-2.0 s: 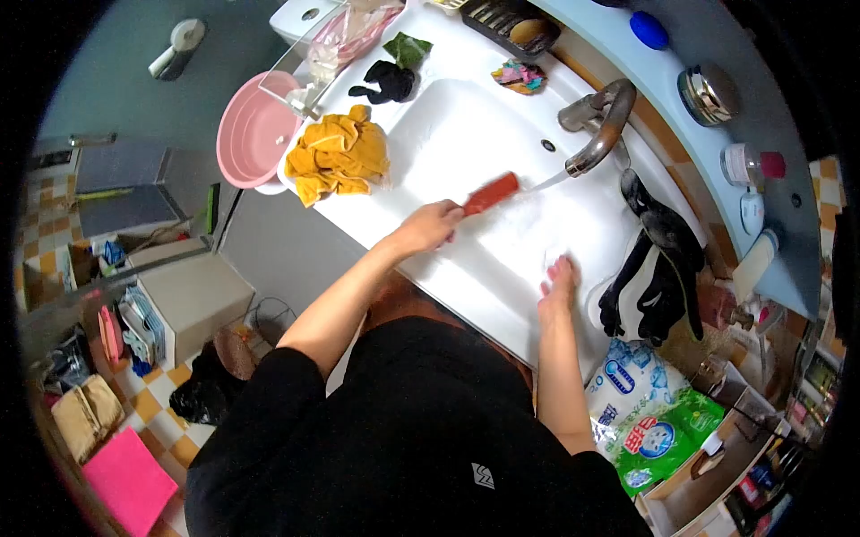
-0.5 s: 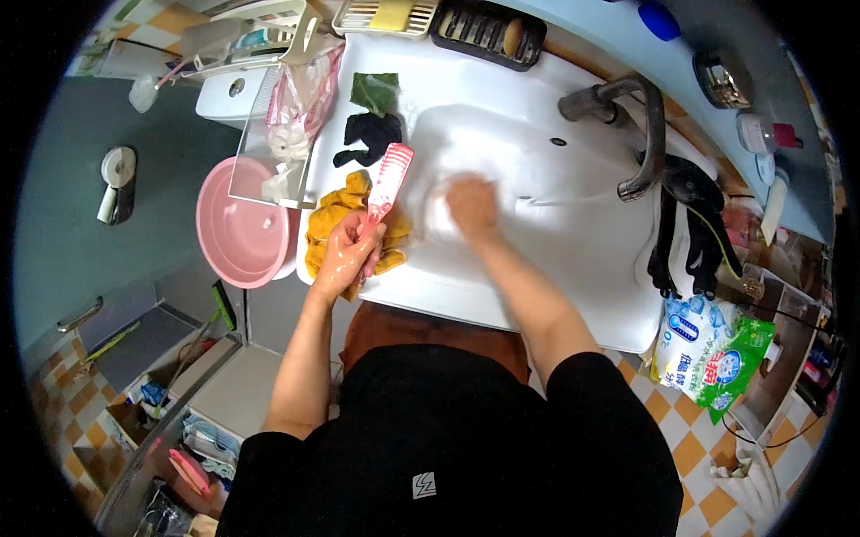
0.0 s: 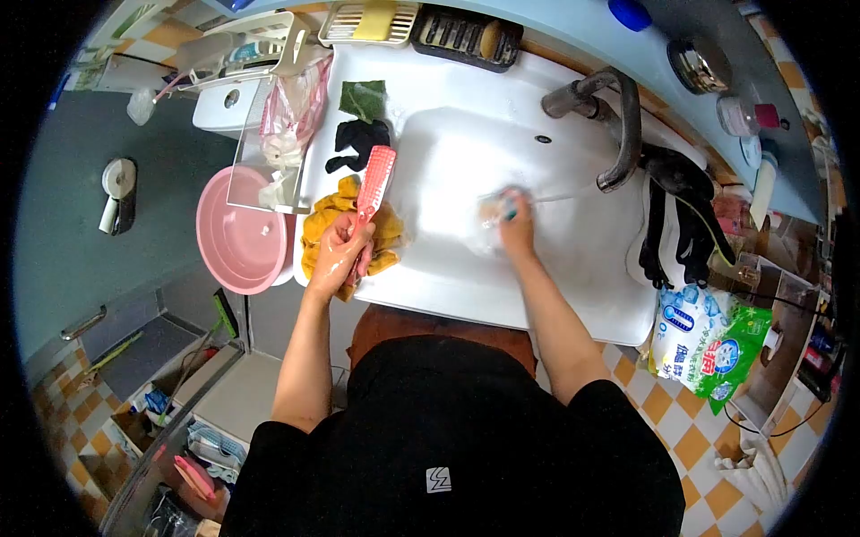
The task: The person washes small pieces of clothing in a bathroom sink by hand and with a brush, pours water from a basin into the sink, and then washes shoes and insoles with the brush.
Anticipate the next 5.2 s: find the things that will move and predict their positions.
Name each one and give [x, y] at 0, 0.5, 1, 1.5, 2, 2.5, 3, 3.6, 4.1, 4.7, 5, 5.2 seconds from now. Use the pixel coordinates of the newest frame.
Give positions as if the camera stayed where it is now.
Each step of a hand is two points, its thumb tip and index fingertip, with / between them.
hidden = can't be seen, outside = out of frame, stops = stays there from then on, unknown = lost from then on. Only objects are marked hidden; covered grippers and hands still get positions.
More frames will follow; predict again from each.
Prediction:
red scrub brush: [370, 199] [367, 197] [365, 197] [361, 198] [361, 199] [354, 204] [355, 205] [343, 175] stops
small multicolored cloth: [499, 209] [548, 184] [568, 197] [499, 176] [411, 124] [452, 157] stops
small black cloth: [359, 141] [359, 141] [359, 141] [359, 141] [359, 141] [359, 141] [382, 151] [539, 197] [551, 177] [541, 199] [519, 197] [498, 196]
green scouring pad: [361, 99] [361, 99] [361, 99] [361, 99] [361, 99] [355, 94] [374, 82] stops
left hand: [371, 226]/[368, 231] [372, 224]/[368, 232] [373, 223]/[368, 231] [367, 223]/[363, 231] [367, 226]/[363, 232] [362, 221]/[359, 229] [353, 219]/[358, 228] [389, 209]/[390, 187] [558, 168]/[577, 177] [539, 190]/[556, 191] [530, 184]/[548, 182] [508, 175]/[528, 176]
right hand: [497, 213]/[507, 195] [551, 169]/[547, 156] [573, 174]/[591, 180] [499, 176]/[504, 160] [414, 151]/[400, 137] [356, 123]/[355, 100] [389, 163]/[393, 146] [550, 201]/[554, 195] [550, 175]/[552, 171] [550, 159]/[550, 154] [537, 172]/[538, 162] [515, 197]/[514, 180]

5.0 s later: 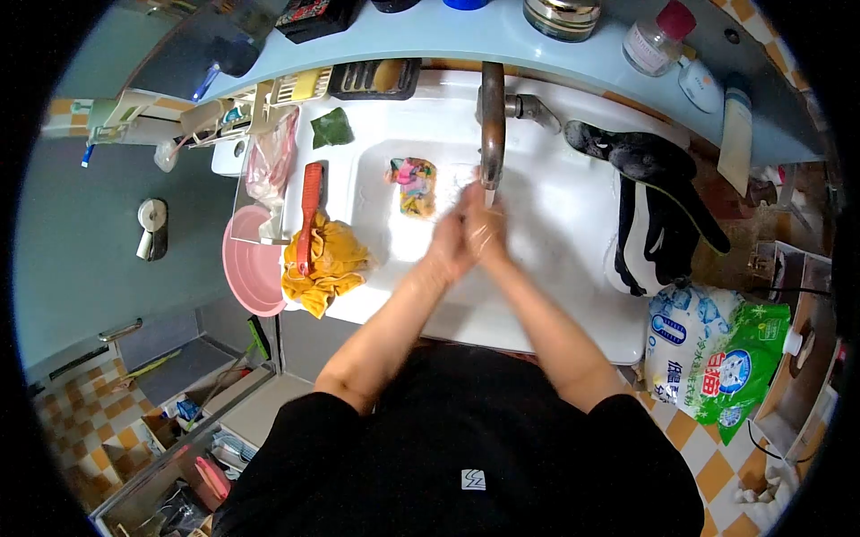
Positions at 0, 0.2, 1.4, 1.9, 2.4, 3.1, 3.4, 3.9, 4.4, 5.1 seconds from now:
small multicolored cloth: [414, 185] [414, 185] [421, 239] [451, 216] [435, 229] [413, 249] [400, 255] [382, 258] [363, 266] [401, 242]
small black cloth: [461, 213] [436, 215] [529, 257] [471, 197] [443, 220] [510, 223] [480, 223] [494, 276] [483, 201] [505, 214]
left hand: [459, 198]/[482, 194] [446, 193]/[466, 191] [420, 225]/[434, 216] [446, 191]/[469, 189] [445, 200]/[463, 194] [402, 216]/[403, 231] [400, 227]/[399, 236] [377, 231]/[379, 245] [359, 240]/[366, 258] [398, 263]/[407, 237]
right hand: [477, 185]/[486, 176] [448, 213]/[450, 197] [513, 270]/[515, 256] [476, 177]/[459, 180] [449, 209]/[450, 193] [458, 211]/[467, 185] [470, 258]/[455, 241] [463, 288]/[464, 276] [477, 209]/[483, 191] [459, 246]/[457, 227]

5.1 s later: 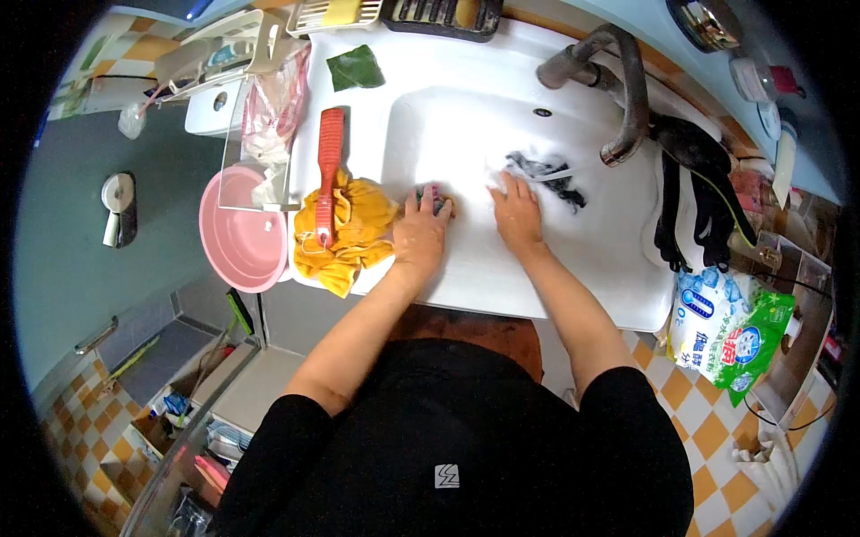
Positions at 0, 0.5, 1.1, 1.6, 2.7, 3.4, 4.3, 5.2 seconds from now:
small multicolored cloth: [433, 203] [415, 195] [435, 186] [430, 190] [431, 198] stops
small black cloth: [548, 179] [540, 160] [577, 198] [577, 198] [514, 187] [528, 176] [527, 205] [488, 247]
small white scrap: hidden hidden hidden hidden [466, 208] hidden [197, 306] hidden
left hand: [434, 228]/[445, 198] [457, 203]/[467, 180] [446, 201]/[447, 185] [438, 225]/[441, 210] [454, 197]/[474, 189] [507, 227]/[511, 208] [197, 308]/[197, 305] [250, 245]/[249, 234]
right hand: [496, 209]/[494, 188] [542, 176]/[543, 166] [515, 175]/[514, 166] [507, 176]/[510, 171] [514, 187]/[508, 171] [551, 162]/[519, 154] [529, 183]/[522, 184] [495, 216]/[487, 234]

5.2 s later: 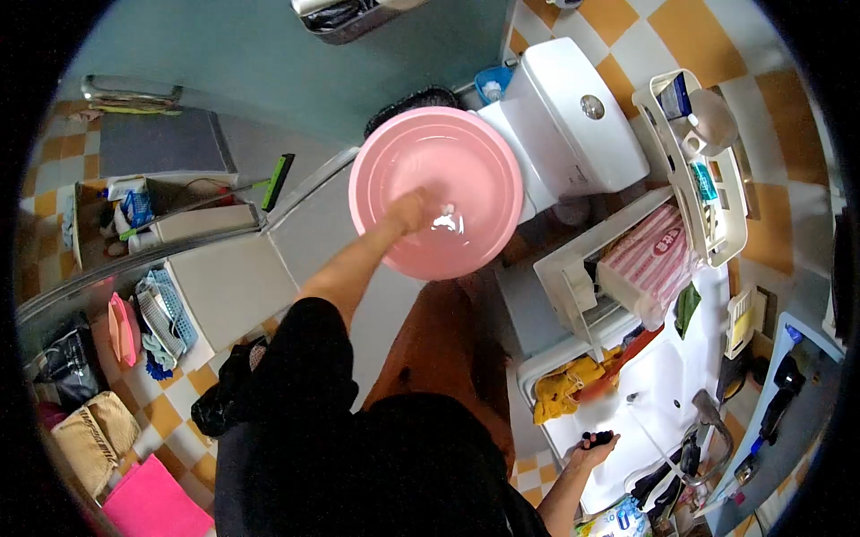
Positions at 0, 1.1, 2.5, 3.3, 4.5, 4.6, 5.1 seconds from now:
small multicolored cloth: [603, 385] [603, 385] [603, 385] [603, 385] [603, 385] [606, 384] [585, 354]
small black cloth: [598, 439] [598, 439] [652, 416] [688, 406] [634, 465] [622, 477] [593, 430]
left hand: [424, 214]/[432, 200] [433, 231]/[427, 229] [373, 180]/[384, 175] [529, 464]/[529, 452] [607, 436]/[611, 427] [612, 438]/[626, 425] [593, 396]/[595, 386]
right hand: [621, 434]/[607, 436] [621, 433]/[610, 433] [661, 424]/[664, 414] [681, 409]/[692, 409] [630, 473]/[638, 466] [616, 483]/[623, 475] [585, 444]/[585, 431]

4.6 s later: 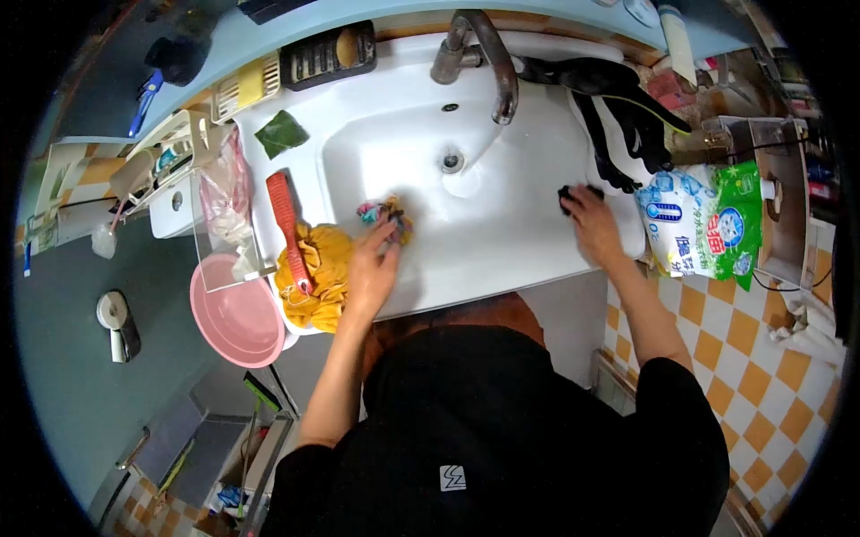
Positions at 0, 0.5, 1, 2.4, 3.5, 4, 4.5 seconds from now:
small multicolored cloth: [384, 217] [383, 219] [382, 192] [415, 207] hidden [510, 166] [510, 166]
small black cloth: [576, 199] [438, 244] [434, 212] [524, 153] [369, 203] [421, 173] [475, 146]
left hand: [395, 247]/[391, 220] [398, 234]/[393, 227] [402, 209]/[395, 188] [410, 191]/[412, 183] [454, 143]/[460, 132] [483, 137]/[489, 160] [409, 186]/[421, 191]
right hand: [579, 213]/[569, 198] [440, 265]/[428, 258] [433, 240]/[422, 234] [509, 161]/[519, 149] [392, 224]/[373, 197] [457, 176]/[463, 166] [477, 130]/[461, 129]

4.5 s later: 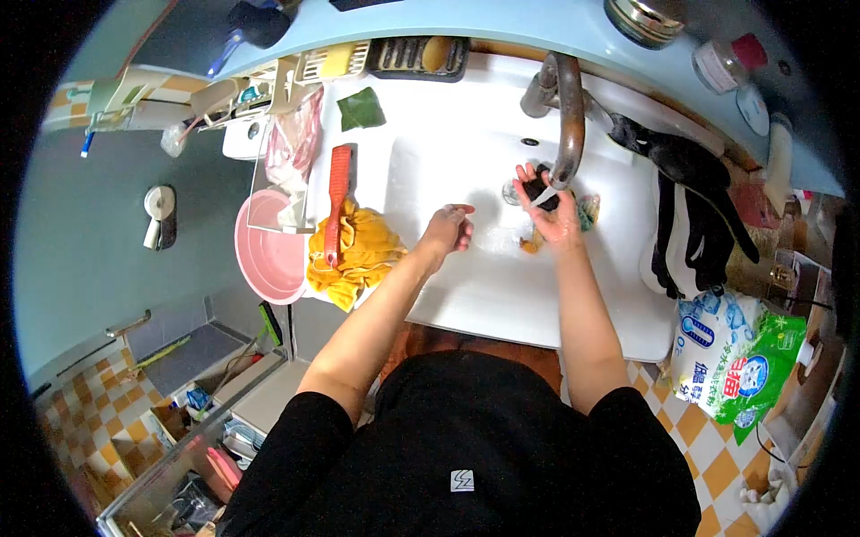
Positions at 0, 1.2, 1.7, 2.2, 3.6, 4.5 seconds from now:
small multicolored cloth: [572, 219] [572, 219] [572, 219] [572, 219] [572, 219] [510, 193]
small black cloth: [542, 189] [547, 223] [571, 210] [542, 189] [410, 211] [413, 218]
small white scrap: hidden [219, 291] [197, 249] hidden hidden hidden
left hand: [462, 205]/[472, 214] [220, 294]/[223, 287] [190, 248]/[197, 253] [200, 287]/[197, 283] [405, 194]/[438, 185] [428, 224]/[417, 218]
right hand: [548, 175]/[534, 167] [549, 197]/[544, 203] [581, 187]/[568, 192] [552, 172]/[542, 183] [406, 218]/[417, 204] [499, 192]/[503, 178]

